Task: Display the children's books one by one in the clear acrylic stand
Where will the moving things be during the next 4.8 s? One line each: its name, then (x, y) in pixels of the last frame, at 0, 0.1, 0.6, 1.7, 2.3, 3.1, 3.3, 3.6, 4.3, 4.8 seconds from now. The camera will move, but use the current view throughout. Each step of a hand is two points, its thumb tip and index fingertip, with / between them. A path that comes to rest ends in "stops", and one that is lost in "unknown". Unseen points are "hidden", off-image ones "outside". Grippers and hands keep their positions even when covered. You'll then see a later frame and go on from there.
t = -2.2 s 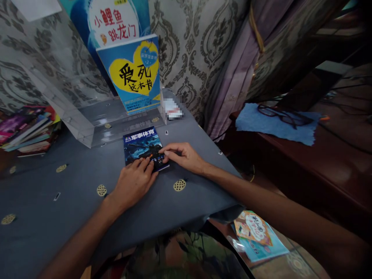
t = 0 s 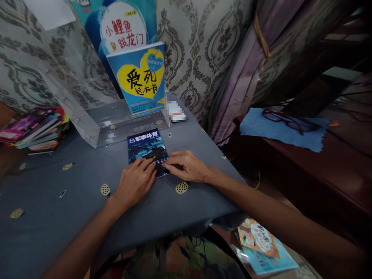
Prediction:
dark blue military book: (149, 155) (149, 155) (147, 155) (146, 147) (136, 141) (142, 141) stops
left hand: (155, 170)/(156, 162) (149, 165)/(150, 157) (136, 155)/(134, 145) (131, 151)/(134, 144) (114, 142)/(128, 139) (137, 155)/(132, 137) (138, 155)/(132, 138) (137, 155)/(132, 139) (135, 154)/(130, 138) (134, 154)/(135, 145)
right hand: (165, 166)/(169, 173) (165, 165)/(168, 172) (163, 170)/(159, 158) (163, 157)/(161, 150) (154, 138)/(156, 148) (163, 141)/(166, 150) (161, 145)/(163, 148) stops

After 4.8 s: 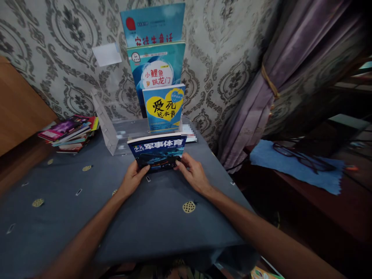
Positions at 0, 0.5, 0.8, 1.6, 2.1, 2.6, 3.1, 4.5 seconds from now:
dark blue military book: (158, 153) (157, 154) (157, 155) (159, 156) (162, 132) (161, 97) (162, 100) (163, 110)
left hand: (150, 165)/(151, 158) (150, 164)/(150, 154) (150, 164)/(150, 155) (150, 163)/(151, 158) (152, 142)/(152, 136) (153, 109)/(149, 101) (151, 112)/(148, 111) (152, 117)/(145, 111)
right hand: (176, 162)/(175, 162) (177, 161)/(175, 163) (177, 161)/(178, 165) (178, 160)/(177, 164) (178, 140)/(178, 143) (177, 105)/(176, 106) (177, 107)/(177, 109) (181, 113)/(176, 108)

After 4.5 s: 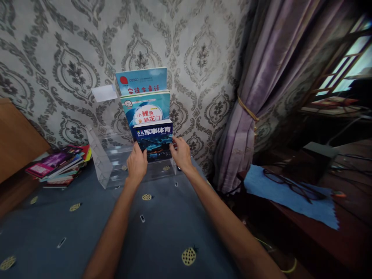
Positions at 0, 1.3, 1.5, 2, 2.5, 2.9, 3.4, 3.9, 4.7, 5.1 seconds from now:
left hand: (144, 150)/(138, 143) (142, 151)/(139, 143) (142, 151)/(139, 143) (142, 151)/(139, 142) (143, 152)/(139, 141) (139, 160)/(137, 147) (106, 180)/(112, 173) (45, 181)/(48, 166) (57, 181)/(56, 174) (51, 182)/(56, 171)
right hand: (171, 144)/(167, 140) (173, 143)/(166, 138) (173, 143)/(166, 137) (174, 143)/(168, 139) (173, 142)/(168, 139) (180, 133)/(178, 126) (144, 195)/(136, 194) (145, 206)/(140, 204) stops

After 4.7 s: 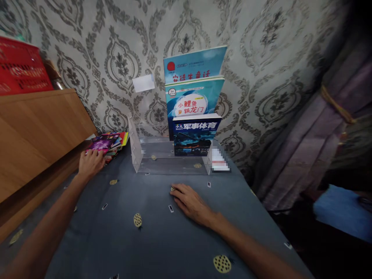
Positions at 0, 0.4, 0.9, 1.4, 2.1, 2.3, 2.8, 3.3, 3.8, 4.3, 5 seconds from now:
pink and purple book: (101, 144) (100, 146) (99, 163) (107, 175) (118, 190) (121, 195) (145, 201) (160, 202) (163, 204) (185, 214) (184, 214)
left hand: (103, 158)/(102, 153) (99, 159)/(102, 150) (106, 168)/(107, 165) unknown
right hand: (175, 198)/(169, 196) (176, 199)/(169, 196) (176, 199)/(169, 196) (176, 199)/(169, 196) (175, 199)/(169, 196) (175, 199)/(168, 196) (175, 194)/(169, 190) (178, 193)/(174, 192) (185, 200)/(183, 201) (192, 189)/(190, 190) (198, 188)/(195, 189)

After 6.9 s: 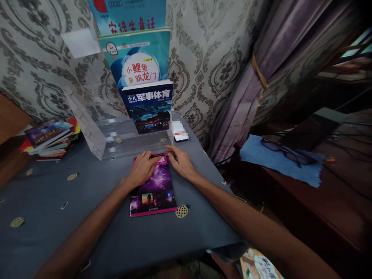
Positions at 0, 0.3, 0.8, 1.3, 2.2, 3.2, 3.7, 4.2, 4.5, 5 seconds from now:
pink and purple book: (152, 183) (153, 184) (153, 184) (153, 184) (153, 178) (152, 173) stops
left hand: (155, 162)/(162, 157) (157, 162)/(164, 156) (157, 162)/(164, 156) (157, 163)/(163, 158) (166, 207)/(171, 182) (161, 159)/(164, 151) (160, 162)/(164, 157) (162, 173)/(169, 170) (167, 189)/(173, 182) (173, 195)/(172, 185)

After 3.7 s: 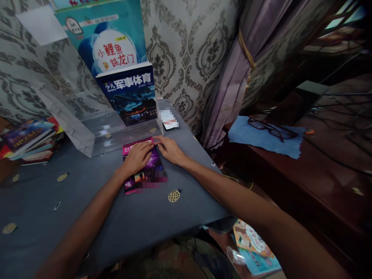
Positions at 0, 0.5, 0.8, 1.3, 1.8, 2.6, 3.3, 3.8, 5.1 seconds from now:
pink and purple book: (144, 164) (144, 164) (144, 164) (143, 163) (143, 164) (143, 166) (131, 172) (128, 170) (128, 172)
left hand: (151, 152)/(155, 147) (153, 163)/(160, 159) (159, 177)/(165, 170) (165, 182)/(164, 173) (162, 178)/(164, 173) (166, 184)/(166, 172) (155, 171)/(148, 159) (151, 169)/(147, 163) (149, 166)/(145, 166)
right hand: (159, 145)/(152, 138) (159, 145)/(151, 140) (159, 145)/(151, 140) (158, 145)/(151, 141) (158, 145)/(151, 143) (158, 146)/(150, 143) (155, 149)/(149, 145) (154, 146)/(156, 152) (151, 154)/(150, 157)

